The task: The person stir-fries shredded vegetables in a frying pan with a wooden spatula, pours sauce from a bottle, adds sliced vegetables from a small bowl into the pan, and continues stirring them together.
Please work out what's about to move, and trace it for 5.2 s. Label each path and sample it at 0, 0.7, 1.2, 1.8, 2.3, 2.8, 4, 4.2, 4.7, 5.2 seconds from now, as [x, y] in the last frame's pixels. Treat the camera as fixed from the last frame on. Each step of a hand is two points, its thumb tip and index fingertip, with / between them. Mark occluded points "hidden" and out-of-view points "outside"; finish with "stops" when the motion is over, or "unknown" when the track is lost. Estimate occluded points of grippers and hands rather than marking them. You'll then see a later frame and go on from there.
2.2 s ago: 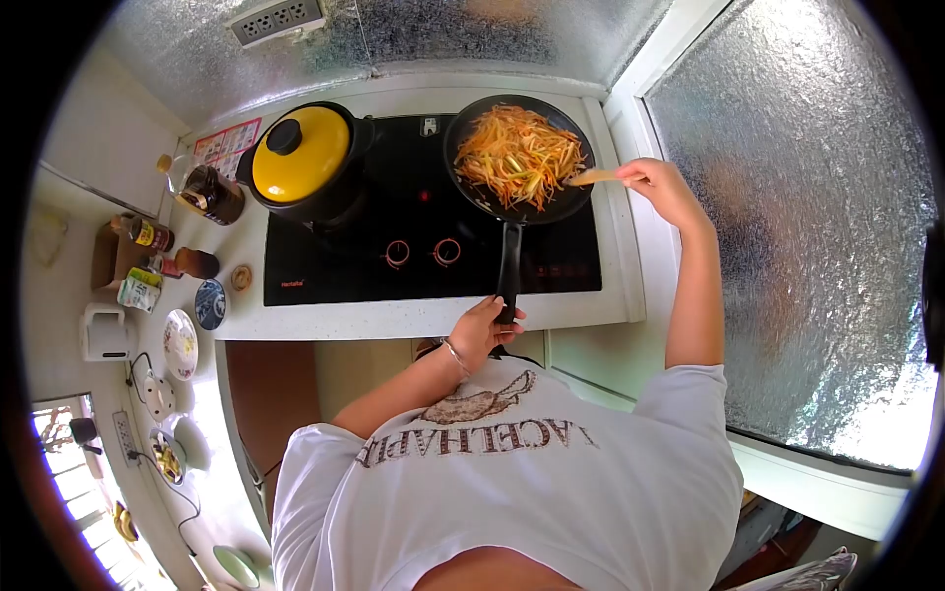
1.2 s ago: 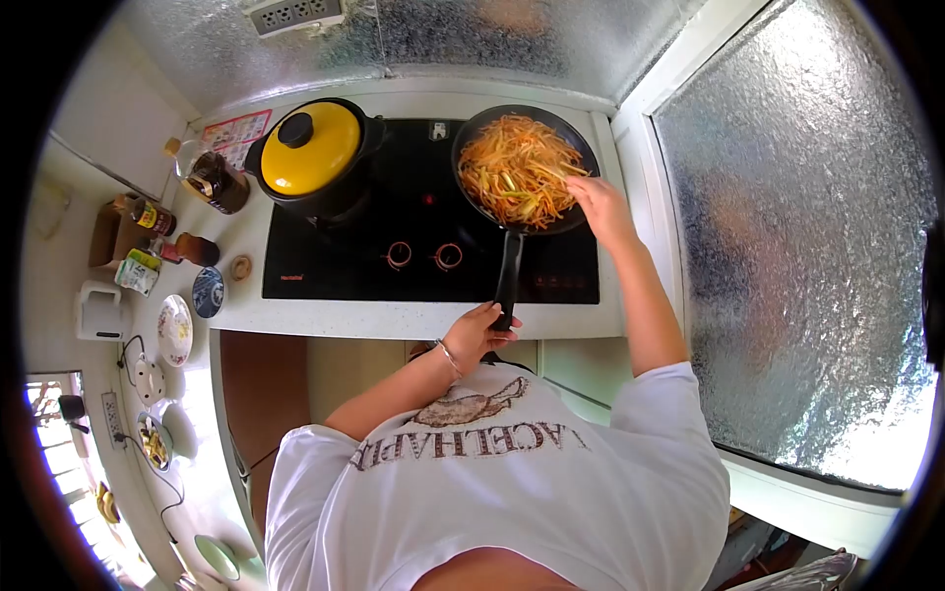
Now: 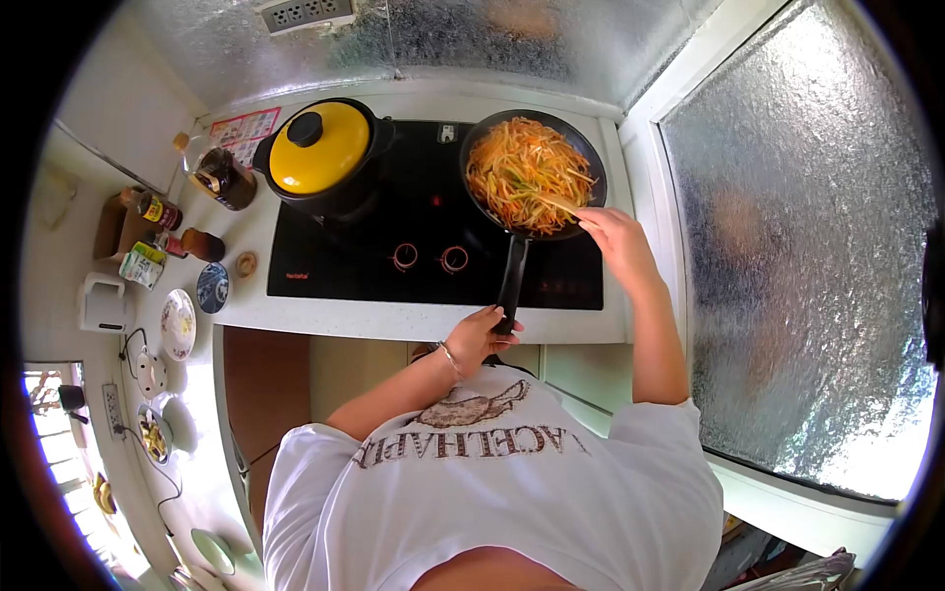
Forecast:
wooden spatula: [563, 205] [526, 179] [532, 193] [589, 204] [591, 201] [562, 160] [530, 188] [523, 191] [550, 219] [582, 215]
right hand: [585, 228]/[583, 216] [536, 208]/[533, 192] [547, 225]/[543, 211] [596, 229]/[595, 219] [610, 219]/[608, 209] [573, 183]/[572, 173] [565, 213]/[554, 200] [549, 215]/[541, 205] [586, 250]/[575, 238] [621, 236]/[617, 237]

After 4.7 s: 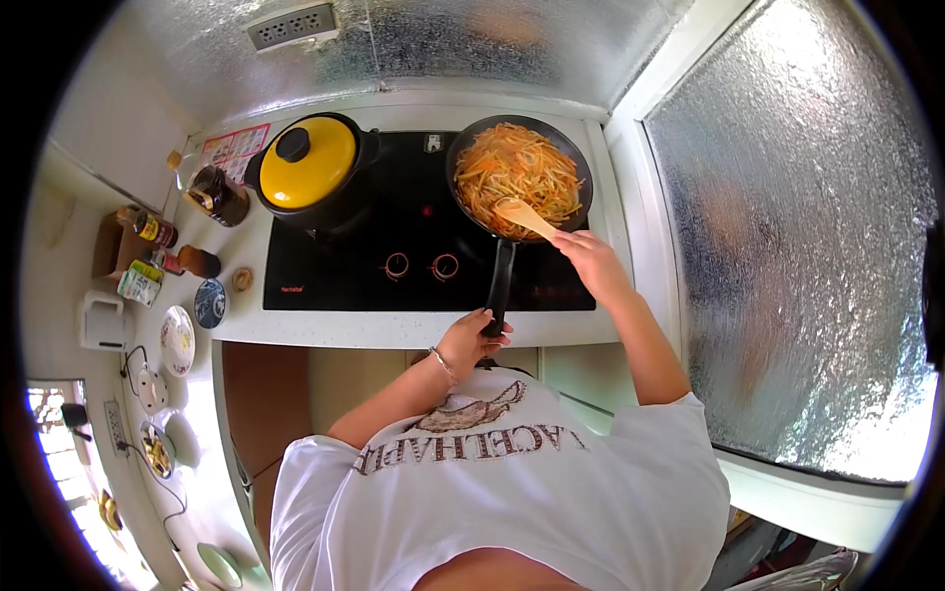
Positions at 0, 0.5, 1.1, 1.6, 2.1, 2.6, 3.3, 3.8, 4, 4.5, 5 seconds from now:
wooden spatula: [534, 222] [569, 216] [571, 202] [564, 214] [549, 214] [545, 218] [560, 208] [544, 222] [548, 219] [544, 226] [590, 178]
right hand: [572, 250]/[560, 239] [608, 235]/[605, 236] [615, 233]/[611, 232] [602, 260]/[598, 253] [572, 267]/[575, 258] [570, 270]/[571, 266] [580, 261]/[598, 234] [575, 269]/[581, 244] [581, 262]/[586, 241] [565, 268]/[559, 286] [600, 233]/[585, 249]

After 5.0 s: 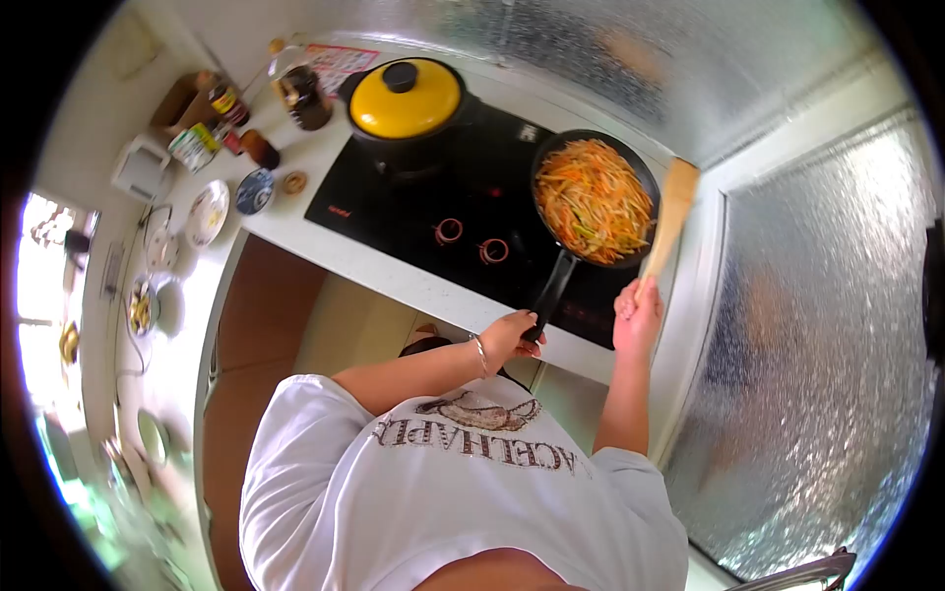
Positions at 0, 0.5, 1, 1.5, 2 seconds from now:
wooden spatula: [667, 225] [574, 172] [163, 272] [122, 356] [118, 355]
left hand: [533, 314]/[541, 325] [516, 315]/[517, 310] [250, 356]/[264, 350] [209, 421]/[213, 411] [184, 445]/[187, 439]
right hand: [656, 279]/[636, 288] [582, 253]/[566, 268] [189, 322]/[200, 331] [136, 367]/[148, 375] [129, 346]/[138, 354]

